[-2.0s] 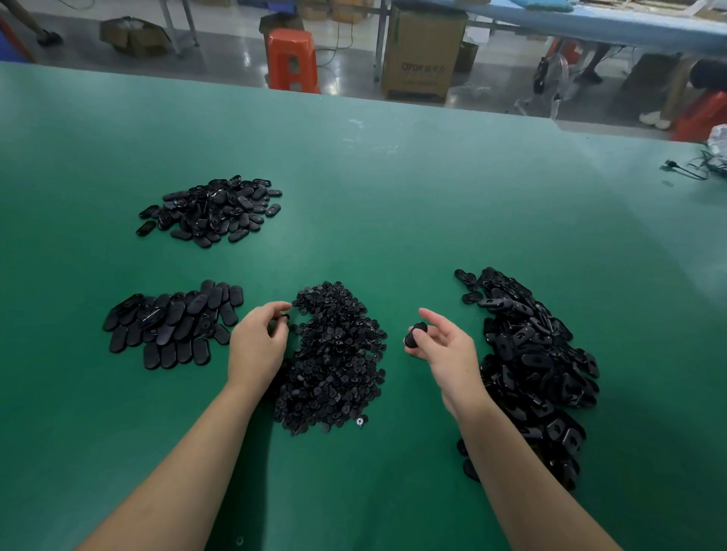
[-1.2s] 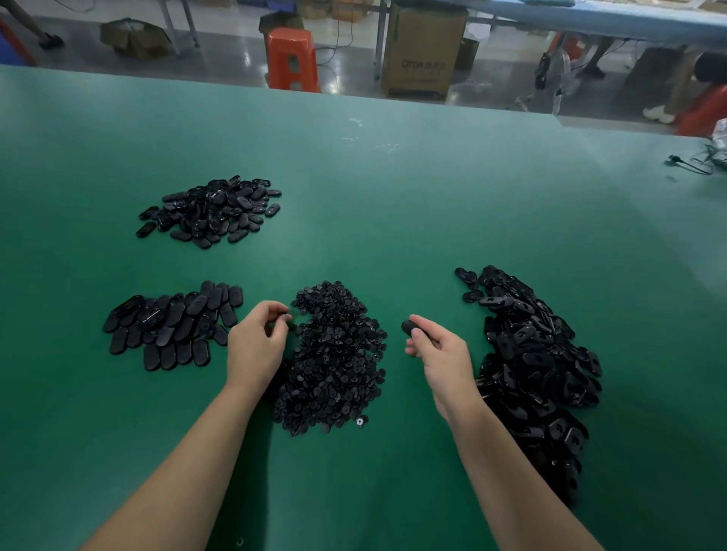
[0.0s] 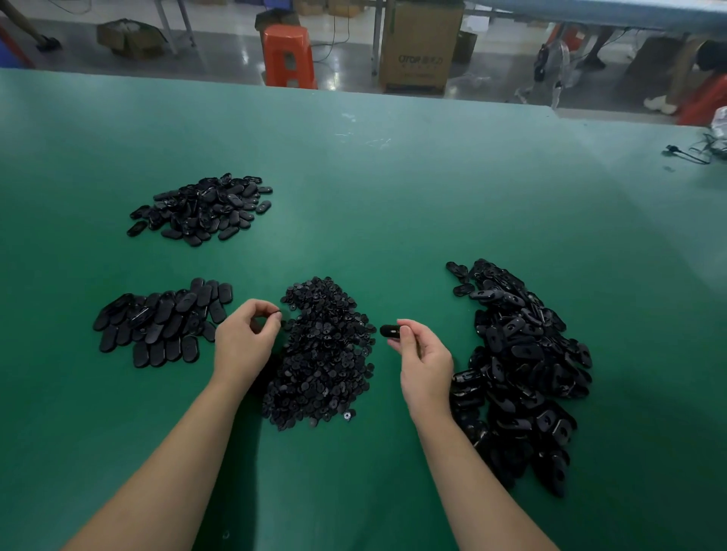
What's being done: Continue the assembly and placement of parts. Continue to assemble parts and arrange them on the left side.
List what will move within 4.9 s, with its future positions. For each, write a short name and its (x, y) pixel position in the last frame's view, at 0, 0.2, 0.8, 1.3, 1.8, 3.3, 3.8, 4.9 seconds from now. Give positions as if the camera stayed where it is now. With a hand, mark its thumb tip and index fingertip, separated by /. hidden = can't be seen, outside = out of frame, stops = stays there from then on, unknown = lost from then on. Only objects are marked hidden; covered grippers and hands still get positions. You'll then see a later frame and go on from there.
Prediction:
black oval plastic shell: (393, 332) (390, 327) (395, 326) (395, 326) (396, 327) (381, 321) (182, 322) hidden
small black round button: (279, 315) (327, 311) (388, 321) (389, 321) hidden hidden hidden hidden
left hand: (277, 314)/(279, 317) (322, 316)/(327, 314) (381, 321)/(386, 323) (385, 322)/(391, 325) (397, 331)/(391, 327) (372, 319)/(372, 317) (185, 318)/(182, 323) (279, 324)/(283, 323)

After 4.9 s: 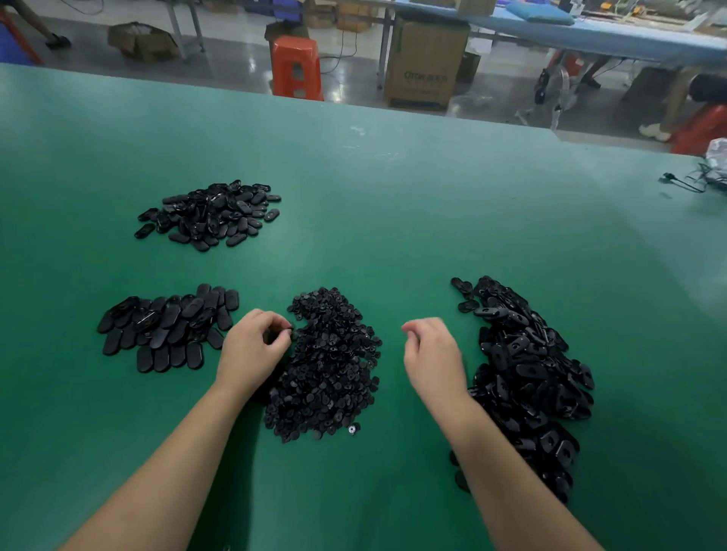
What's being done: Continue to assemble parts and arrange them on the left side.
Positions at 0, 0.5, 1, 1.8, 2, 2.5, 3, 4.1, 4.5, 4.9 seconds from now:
black oval plastic shell: (468, 306) (441, 304) (421, 308) (409, 331) (414, 333) (419, 326) (414, 341) stops
small black round button: (291, 328) (287, 324) (285, 326) (280, 324) (279, 324) (278, 320) (279, 316) (403, 338) (406, 335) hidden
left hand: (285, 333)/(289, 333) (282, 327)/(284, 329) (280, 329)/(283, 330) (276, 330)/(282, 328) (273, 328)/(281, 327) (276, 325)/(279, 320) (275, 324)/(281, 314) (398, 338)/(402, 340) (400, 334)/(407, 337) (408, 335)/(405, 332)
right hand: (413, 332)/(406, 326) (434, 313)/(441, 311) (424, 322)/(419, 313) (409, 329)/(413, 318) (411, 332)/(415, 328) (418, 326)/(419, 321) (429, 343)/(416, 339) (419, 347)/(407, 336) stops

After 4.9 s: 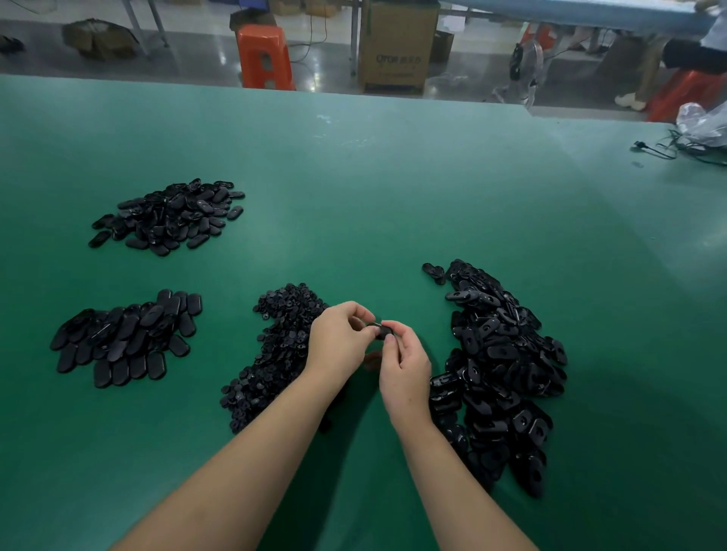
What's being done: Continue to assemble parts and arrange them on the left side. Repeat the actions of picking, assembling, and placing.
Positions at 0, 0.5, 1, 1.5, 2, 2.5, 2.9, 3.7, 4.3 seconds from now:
black oval plastic shell: (383, 331) (385, 333) (385, 333) (386, 334) (385, 333) (275, 321) (122, 327) (134, 291) (134, 291)
left hand: (376, 326)/(373, 323) (378, 334)/(375, 335) (376, 335)/(380, 338) (379, 336)/(381, 339) (375, 335)/(381, 339) (281, 319)/(281, 320) (127, 328)/(122, 322) (246, 320)/(254, 309) (246, 320)/(252, 307)
right hand: (389, 337)/(377, 327) (388, 334)/(381, 329) (391, 335)/(383, 333) (391, 334)/(383, 331) (387, 334)/(385, 334) (381, 332)/(372, 334) (378, 335)/(368, 341) (367, 336)/(362, 341) (414, 292)/(428, 279)

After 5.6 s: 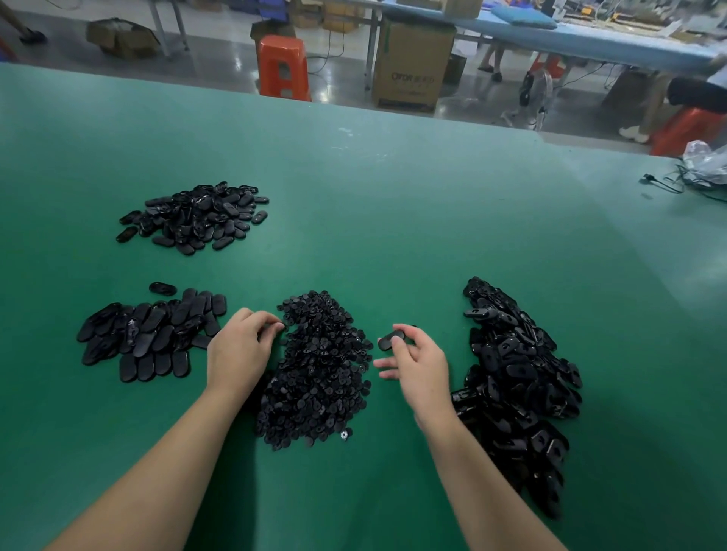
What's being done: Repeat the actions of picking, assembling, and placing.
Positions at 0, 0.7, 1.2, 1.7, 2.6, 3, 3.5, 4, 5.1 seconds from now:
black oval plastic shell: (391, 340) (395, 338) (398, 339) (396, 341) (402, 343) stops
small black round button: (283, 325) (285, 313) (378, 332) (379, 338) (396, 338) hidden hidden hidden hidden
left hand: (277, 322)/(276, 326) (283, 320)/(287, 311) (372, 337)/(378, 330) (371, 335)/(374, 334) (390, 337)/(394, 339) (395, 339)/(395, 342) (398, 348)/(393, 341) (392, 345)/(394, 347) (394, 348)/(394, 351)
right hand: (397, 339)/(394, 327) (399, 342)/(395, 341) (401, 348)/(398, 334) (404, 348)/(392, 333) (405, 347)/(393, 337) (406, 347)/(395, 339) (408, 348)/(394, 344) (406, 346)/(397, 344) (404, 345)/(399, 347)

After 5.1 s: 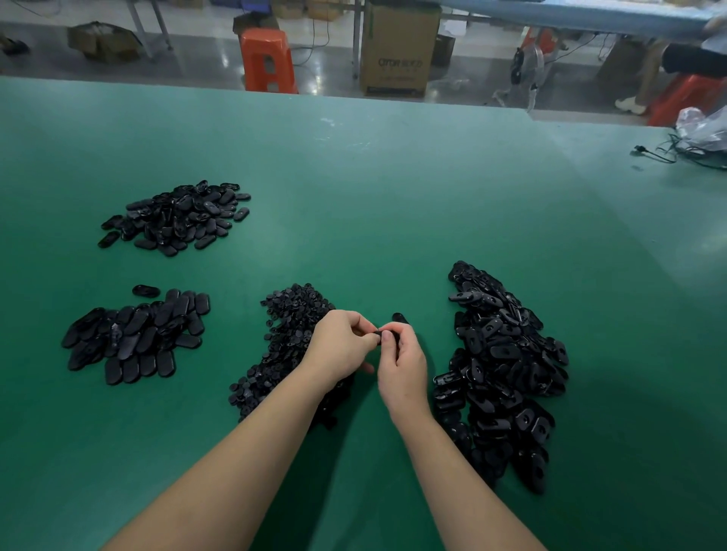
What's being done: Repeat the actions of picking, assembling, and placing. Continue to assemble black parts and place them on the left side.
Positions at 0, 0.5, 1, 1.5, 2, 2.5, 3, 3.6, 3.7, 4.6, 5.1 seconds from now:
black oval plastic shell: (383, 334) (324, 316) (135, 330) hidden hidden hidden hidden hidden hidden hidden hidden
black oval plastic shell: (400, 319) (400, 319) (389, 317) (375, 326) (373, 338) (376, 332) (384, 332) stops
small black round button: hidden hidden hidden hidden hidden (259, 313) (327, 321) (375, 327) (377, 328) hidden hidden
left hand: (375, 336)/(375, 339) (325, 313)/(326, 313) (143, 324)/(135, 330) (256, 318)/(271, 312) (252, 324)/(258, 326) (254, 310)/(256, 317) (319, 322)/(330, 319) (372, 334)/(371, 330) (371, 334)/(371, 331) (373, 329)/(374, 332) (374, 338)/(376, 334)
right hand: (386, 333)/(380, 335) (391, 335)/(386, 321) (375, 342)/(381, 324) (377, 343)/(380, 323) (371, 341)/(378, 325) (378, 338)/(372, 326) (384, 338)/(383, 317) (391, 333)/(383, 329) stops

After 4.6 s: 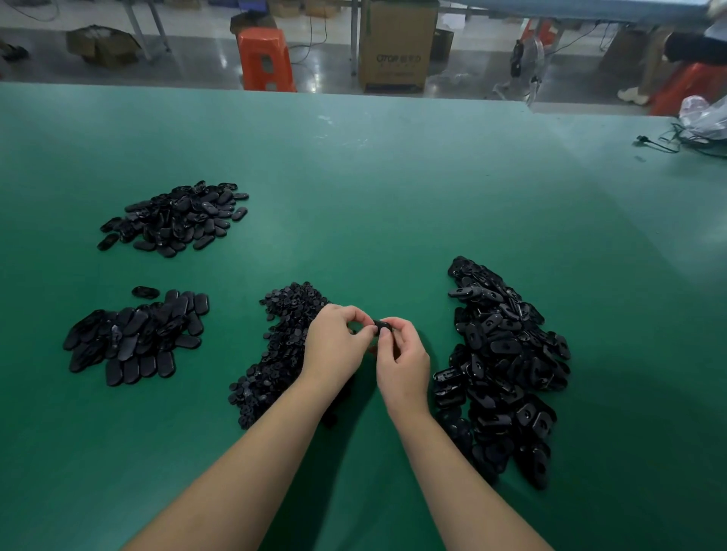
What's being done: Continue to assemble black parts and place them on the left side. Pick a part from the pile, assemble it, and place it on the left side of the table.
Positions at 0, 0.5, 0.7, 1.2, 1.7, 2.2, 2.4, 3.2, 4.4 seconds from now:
black oval plastic shell: (383, 326) (386, 328) (387, 328) (389, 329) (394, 330) (394, 329) (394, 328) (167, 312) hidden
left hand: (372, 326)/(372, 329) (373, 335)/(375, 331) (376, 336)/(379, 334) (377, 336)/(380, 334) (383, 334)/(385, 332) (376, 332)/(384, 331) (381, 328)/(384, 331) (175, 308)/(163, 317) (255, 314)/(255, 333)
right hand: (385, 332)/(380, 327) (386, 331)/(380, 322) (389, 330)/(382, 322) (391, 331)/(384, 322) (393, 330)/(387, 323) (390, 330)/(388, 325) (392, 330)/(388, 325) (384, 332)/(377, 328) (460, 324)/(471, 305)

